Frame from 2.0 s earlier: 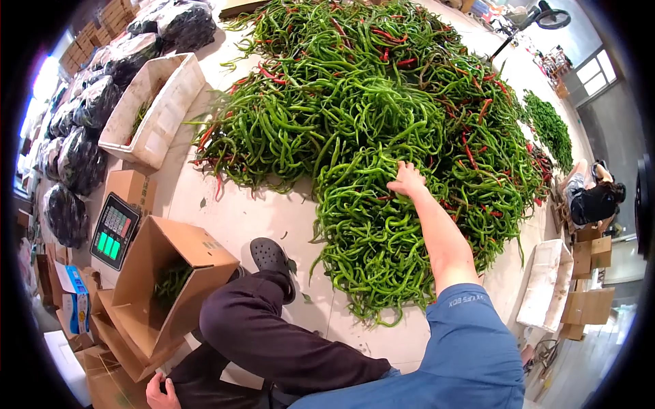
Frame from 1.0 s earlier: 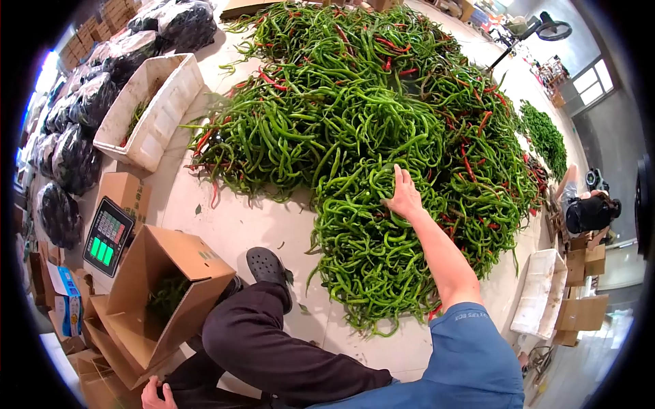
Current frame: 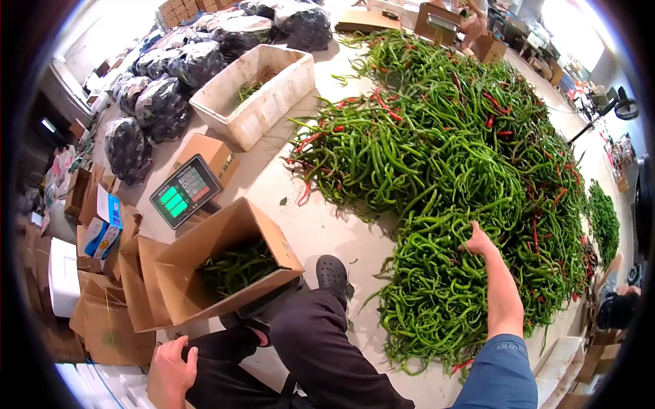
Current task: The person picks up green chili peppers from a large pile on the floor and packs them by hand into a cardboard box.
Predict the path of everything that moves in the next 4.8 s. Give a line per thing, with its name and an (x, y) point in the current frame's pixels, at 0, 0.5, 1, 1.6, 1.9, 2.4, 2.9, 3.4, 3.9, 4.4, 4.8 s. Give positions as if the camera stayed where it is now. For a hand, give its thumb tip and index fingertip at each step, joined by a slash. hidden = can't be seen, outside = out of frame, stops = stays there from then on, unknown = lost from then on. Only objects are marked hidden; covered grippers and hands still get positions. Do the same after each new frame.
bunch of green chili peppers: hidden (470, 240) (492, 255) (472, 237) (492, 230) (513, 225) (558, 214) (292, 207) (105, 258) (151, 291) (171, 279)
green pepper leaf: hidden hidden hidden hidden hidden hidden (527, 171) (172, 149) (94, 248) (110, 270) (123, 285)
left hand: (193, 352)/(185, 341) (192, 349)/(184, 338) (195, 348)/(188, 336) (194, 352)/(189, 340) (193, 350)/(187, 337) (194, 351)/(189, 338) (198, 356)/(190, 341) (161, 352)/(157, 334) (113, 289)/(117, 280) (132, 299)/(140, 289) (157, 282)/(165, 277)
right hand: (459, 250)/(471, 222) (473, 246)/(478, 234) (500, 254)/(505, 248) (479, 237)/(480, 228) (497, 232)/(499, 224) (521, 223)/(521, 210) (575, 190)/(574, 164) (198, 86)/(184, 29) (91, 243)/(81, 221) (160, 276)/(145, 266) (174, 270)/(160, 261)

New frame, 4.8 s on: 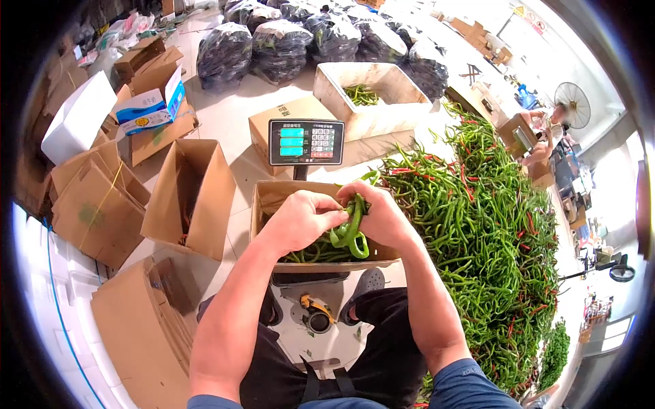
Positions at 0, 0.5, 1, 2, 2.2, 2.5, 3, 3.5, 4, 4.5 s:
bunch of green chili peppers: (352, 223) (360, 225) (405, 212) (370, 210) (368, 211) (360, 208) (367, 202) (356, 193) (368, 202) (367, 207)
single green chili pepper: hidden hidden hidden hidden hidden hidden (305, 234) (314, 211) (322, 232) (270, 192)
green pepper leaf: (313, 196) (302, 224) (308, 247) (319, 284) (324, 282) (328, 279) hidden hidden hidden hidden
left hand: (344, 218)/(342, 216) (311, 197)/(316, 198) (327, 331)/(331, 327) (345, 238)/(348, 228) (341, 224)/(351, 219) (342, 227)/(345, 221) (334, 233)/(344, 227) (326, 212)/(331, 207) (293, 227)/(294, 222) (251, 201)/(258, 202)
right hand: (351, 215)/(343, 198) (362, 215)/(354, 205) (420, 191)/(426, 172) (391, 179)/(384, 163) (384, 183)/(378, 165) (381, 181)/(378, 161) (389, 173)/(383, 156) (377, 168)/(373, 152) (385, 183)/(380, 163) (367, 188)/(361, 170)

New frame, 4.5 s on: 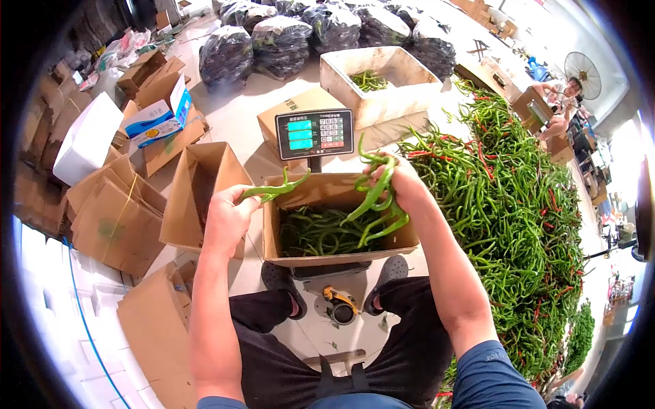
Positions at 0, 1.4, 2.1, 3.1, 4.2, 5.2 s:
left hand: (257, 199)/(264, 199) (390, 61)/(369, 59) (330, 249)/(327, 231) (292, 251)/(295, 237) (307, 250)/(305, 241) (310, 268)/(308, 255)
right hand: (376, 175)/(369, 157) (393, 268)/(391, 241) (444, 240)/(442, 225) (488, 278)/(490, 280) (524, 298)/(524, 299) (451, 312)/(450, 316)

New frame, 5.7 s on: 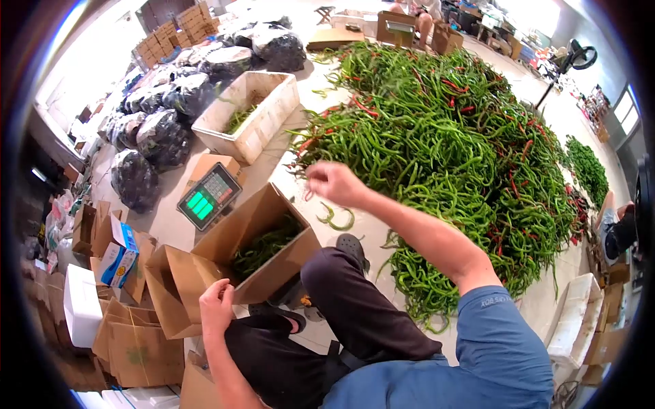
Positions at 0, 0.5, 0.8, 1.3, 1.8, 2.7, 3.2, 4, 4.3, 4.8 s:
long red chili pepper: hidden (453, 220) (450, 220) (465, 210) (425, 191) (181, 257) hidden hidden hidden hidden
left hand: (230, 288)/(227, 281) (233, 293)/(231, 286) (236, 292)/(232, 285) (240, 288)/(236, 280) (239, 290)/(235, 281) (249, 323)/(242, 320) (246, 320)/(240, 311) (239, 318)/(235, 310) (218, 322)/(215, 320) (219, 319)/(217, 317)
right hand: (307, 186)/(308, 178) (423, 315)/(431, 296) (457, 223)/(457, 222) (482, 222)/(483, 221) (461, 227)/(451, 233) (196, 298)/(200, 303) (263, 272)/(258, 260) (436, 311)/(448, 290) (436, 294)/(447, 266) (441, 290)/(444, 266)

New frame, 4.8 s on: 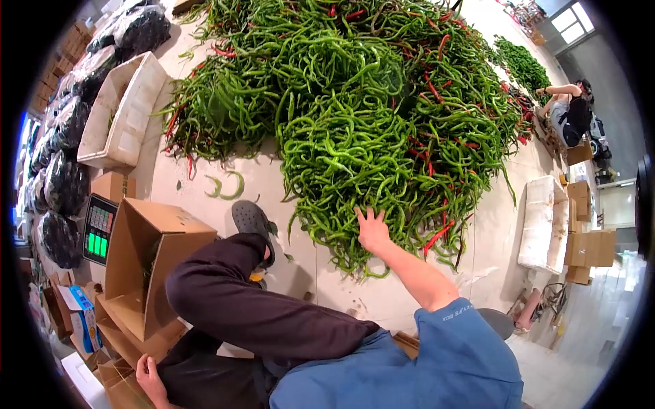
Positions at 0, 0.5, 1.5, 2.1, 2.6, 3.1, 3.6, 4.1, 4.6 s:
bunch of green chili peppers: hidden hidden (363, 231) (376, 229) (368, 231) (366, 230) (164, 254) (69, 298) (89, 302)
left hand: (147, 358)/(147, 355) (148, 359)/(145, 356) (146, 360)/(146, 356) (146, 360)/(144, 356) (146, 364)/(143, 358) (145, 364)/(142, 358) (147, 365)/(139, 356) (83, 324)/(83, 315) (89, 326)/(87, 321)
right hand: (364, 236)/(358, 207) (362, 235)/(358, 212) (369, 240)/(362, 216) (383, 239)/(374, 224) (371, 236)/(361, 229) (381, 234)/(364, 218) (178, 249)/(149, 219) (57, 281)/(52, 281) (86, 286)/(84, 288)

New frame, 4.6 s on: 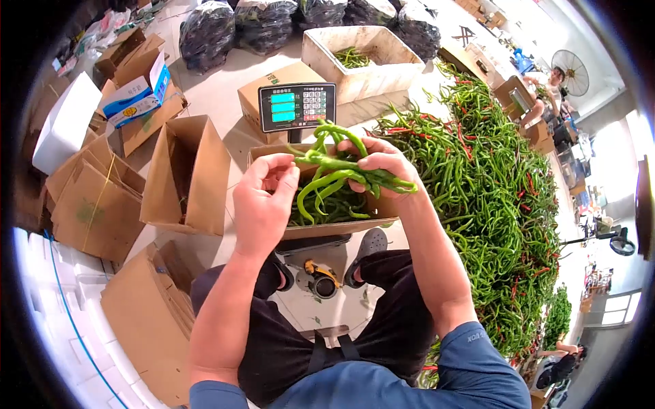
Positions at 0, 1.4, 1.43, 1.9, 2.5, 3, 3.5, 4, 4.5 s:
bunch of green chili peppers: (343, 171) (316, 181) (316, 180) (314, 175) (307, 179) (302, 174) (326, 157) (310, 179) (301, 200)
left hand: (294, 170)/(291, 161) (300, 177)/(317, 180) (300, 177)/(316, 179) (305, 180)/(318, 175) (299, 181)/(320, 169) (280, 167)/(311, 167) (324, 152)/(342, 153) (314, 182)/(313, 180) (273, 187)/(271, 167)
right hand: (364, 163)/(341, 150) (332, 226)/(324, 212) (332, 226)/(325, 212) (335, 224)/(328, 206) (315, 236)/(313, 213) (303, 215)/(298, 181) (323, 203)/(329, 175) (318, 216)/(306, 197) (340, 191)/(325, 187)

